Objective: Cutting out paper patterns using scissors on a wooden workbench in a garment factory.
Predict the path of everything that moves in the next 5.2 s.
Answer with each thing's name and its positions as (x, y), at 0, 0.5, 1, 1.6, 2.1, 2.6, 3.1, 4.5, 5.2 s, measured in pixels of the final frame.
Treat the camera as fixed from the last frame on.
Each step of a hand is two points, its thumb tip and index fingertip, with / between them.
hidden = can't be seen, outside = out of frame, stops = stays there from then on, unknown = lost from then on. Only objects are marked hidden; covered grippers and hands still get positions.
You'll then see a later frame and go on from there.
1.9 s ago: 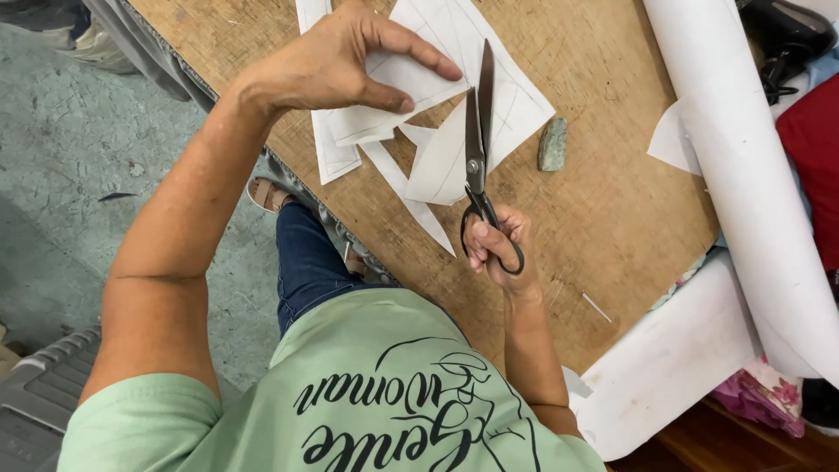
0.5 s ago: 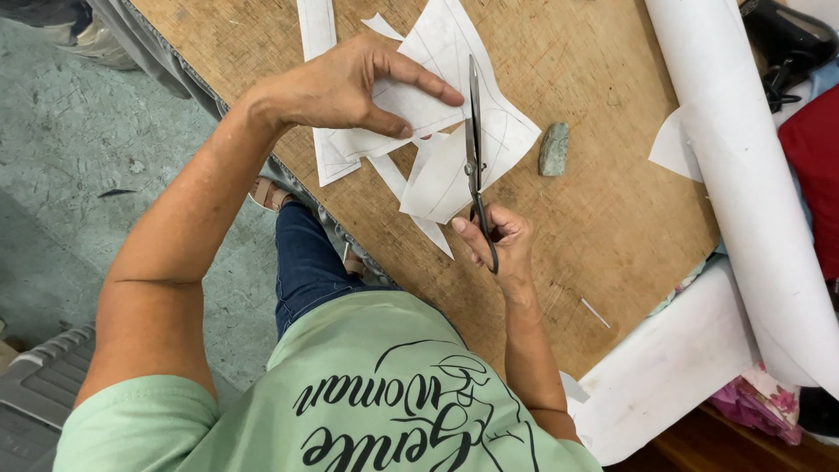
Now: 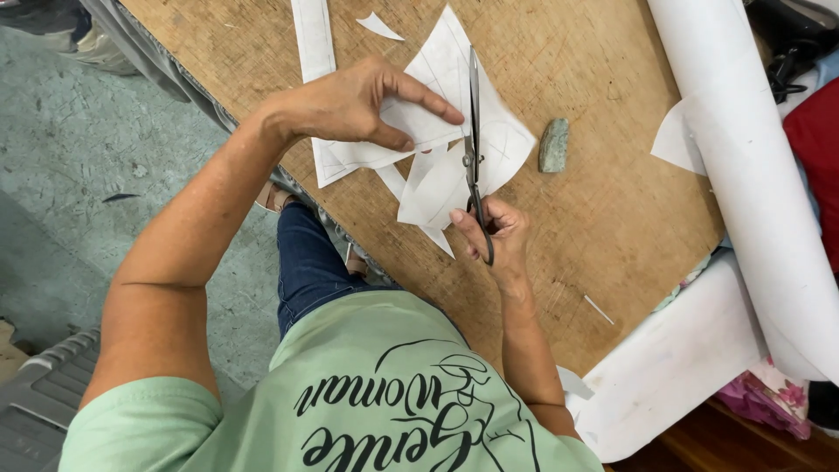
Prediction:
black-handled metal scissors: (472, 157) (469, 145) (522, 88) (535, 113) (442, 197) (442, 181) stops
narrow white paper pattern with flared ends: (417, 105) (413, 114) (441, 132) (425, 82) (399, 50) (404, 76) (405, 79) (414, 90) (414, 98)
left hand: (407, 144)/(458, 124) (405, 139)/(455, 127) (419, 123)/(445, 135) (466, 126)/(457, 97) (421, 85)/(413, 25) (423, 112)/(423, 49) (424, 115)/(427, 53) (433, 128)/(427, 41) (433, 128)/(431, 51)
right hand: (453, 211)/(483, 239) (450, 195)/(471, 223) (476, 137)/(483, 161) (486, 147)/(474, 162) (440, 256)/(432, 263) (432, 242)/(438, 248) (435, 241)/(441, 247) (425, 232)/(446, 252) (426, 230)/(444, 249)

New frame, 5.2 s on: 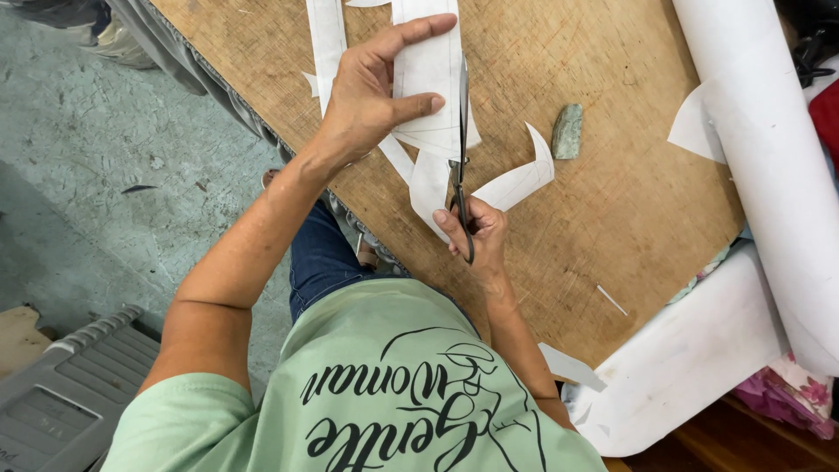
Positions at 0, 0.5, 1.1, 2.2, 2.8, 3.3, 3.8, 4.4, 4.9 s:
black-handled metal scissors: (460, 164) (464, 159) (457, 162) (488, 140) (459, 157) (448, 182) (447, 183) (448, 143) (450, 138)
narrow white paper pattern with flared ends: (427, 72) (430, 84) (421, 64) (410, 114) (390, 114) (365, 81) (361, 64) (409, 57) (413, 64)
left hand: (446, 104)/(445, 22) (449, 127)/(447, 35) (438, 77)/(431, 14) (426, 132)/(423, 76) (398, 69)/(392, 25) (358, 3)/outside outside (438, 80)/outside (441, 92)/outside
right hand: (437, 211)/(455, 231) (440, 206)/(452, 223) (432, 209)/(460, 234) (474, 213)/(452, 194) (434, 211)/(439, 216) (430, 232)/(435, 237) (433, 231)/(438, 236) (442, 209)/(439, 220) (439, 204)/(440, 218)

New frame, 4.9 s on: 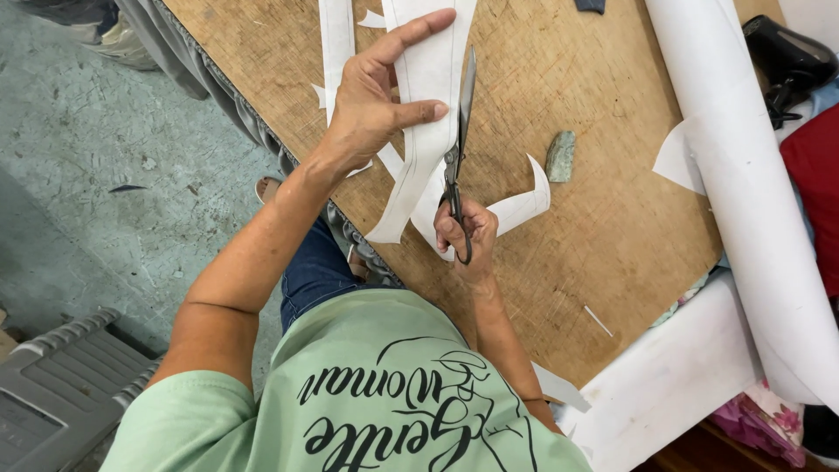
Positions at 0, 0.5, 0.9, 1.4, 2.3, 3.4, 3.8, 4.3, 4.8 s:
black-handled metal scissors: (455, 155) (455, 156) (454, 156) (452, 157) (455, 154) (454, 154) (456, 152) (500, 194) (531, 222)
narrow white paper pattern with flared ends: (427, 84) (427, 89) (427, 87) (430, 87) (431, 103) (429, 97) (431, 111) hidden hidden
left hand: (452, 111)/(443, 19) (452, 119)/(442, 26) (452, 116)/(439, 26) (455, 116)/(444, 27) (454, 130)/(452, 57) (445, 112)/(445, 46) (444, 131)/(449, 72) unknown
right hand: (442, 217)/(440, 231) (439, 216)/(439, 228) (435, 215)/(439, 227) (426, 210)/(450, 233) (427, 205)/(450, 231) (428, 206)/(449, 233) (429, 201)/(450, 227) (470, 223)/(477, 235) (498, 242)/(509, 248)

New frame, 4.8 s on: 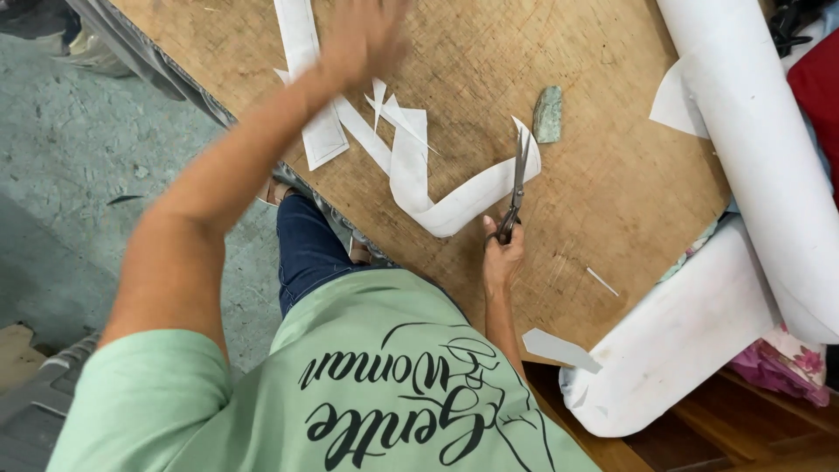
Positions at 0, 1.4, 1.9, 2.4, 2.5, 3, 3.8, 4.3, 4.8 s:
black-handled metal scissors: (518, 191) (504, 94) (517, 95) (536, 130) (529, 106) (496, 98) (428, 166) stops
wide white paper pattern with hooked tip: hidden (392, 88) (378, 79) (416, 73) (422, 69) (388, 61) (379, 32) stops
left hand: (420, 83)/(425, 14) (404, 72)/(387, 34) unknown
right hand: (486, 216)/(499, 221) (442, 156)/(461, 154) (444, 155)/(474, 165) (472, 171)/(498, 182) (460, 154)/(486, 165) (449, 162)/(462, 172) (410, 227)/(422, 240) stops

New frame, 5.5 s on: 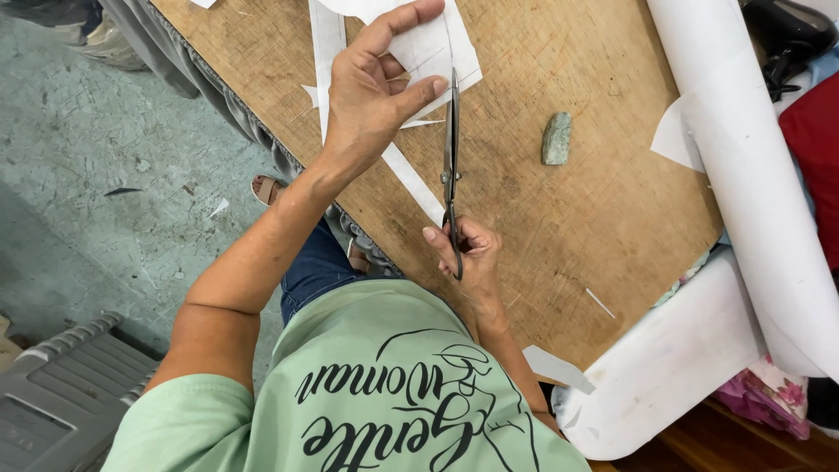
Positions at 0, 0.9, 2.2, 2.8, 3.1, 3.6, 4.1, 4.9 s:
wide white paper pattern with hooked tip: (426, 46) (418, 52) (416, 64) (415, 71) (400, 53) (407, 70) (408, 79) (409, 92)
left hand: (450, 80)/(433, 10) (448, 92)/(435, 21) (440, 116)/(436, 44) (435, 123)/(436, 47) (422, 81)/(399, 4) (435, 96)/(417, 12) (436, 110)/(426, 28) (439, 126)/(434, 50)

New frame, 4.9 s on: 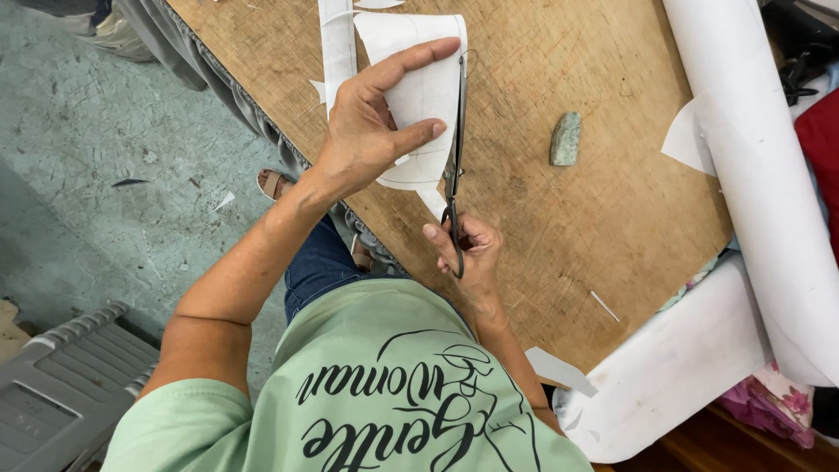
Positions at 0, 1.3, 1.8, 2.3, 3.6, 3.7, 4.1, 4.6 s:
wide white paper pattern with hooked tip: (419, 89) (416, 64) (421, 77) (420, 78) (426, 94) (430, 100) (430, 95) (408, 112)
left hand: (448, 125)/(446, 47) (430, 89)/(420, 2) (437, 105)/(429, 12) (439, 106)/(431, 11) (437, 134)/(447, 42) (441, 138)/(448, 49) (437, 115)/(450, 54) (418, 80)/outside

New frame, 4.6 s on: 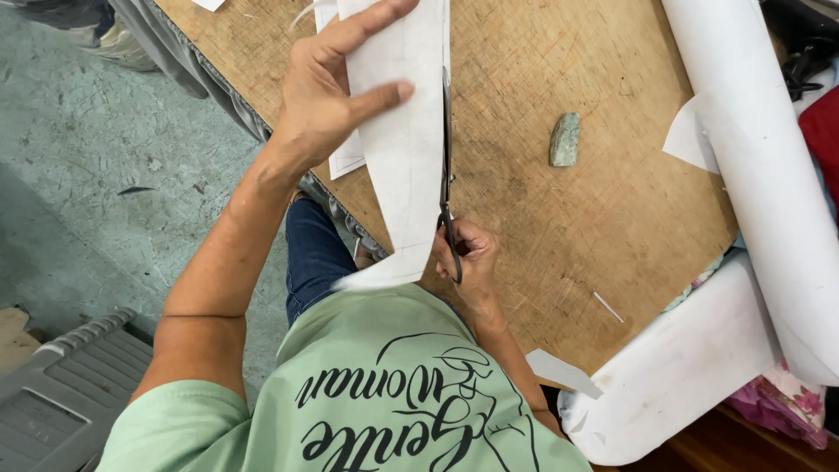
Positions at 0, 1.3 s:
left hand: (411, 86)/(402, 4) (424, 125)/(420, 32)

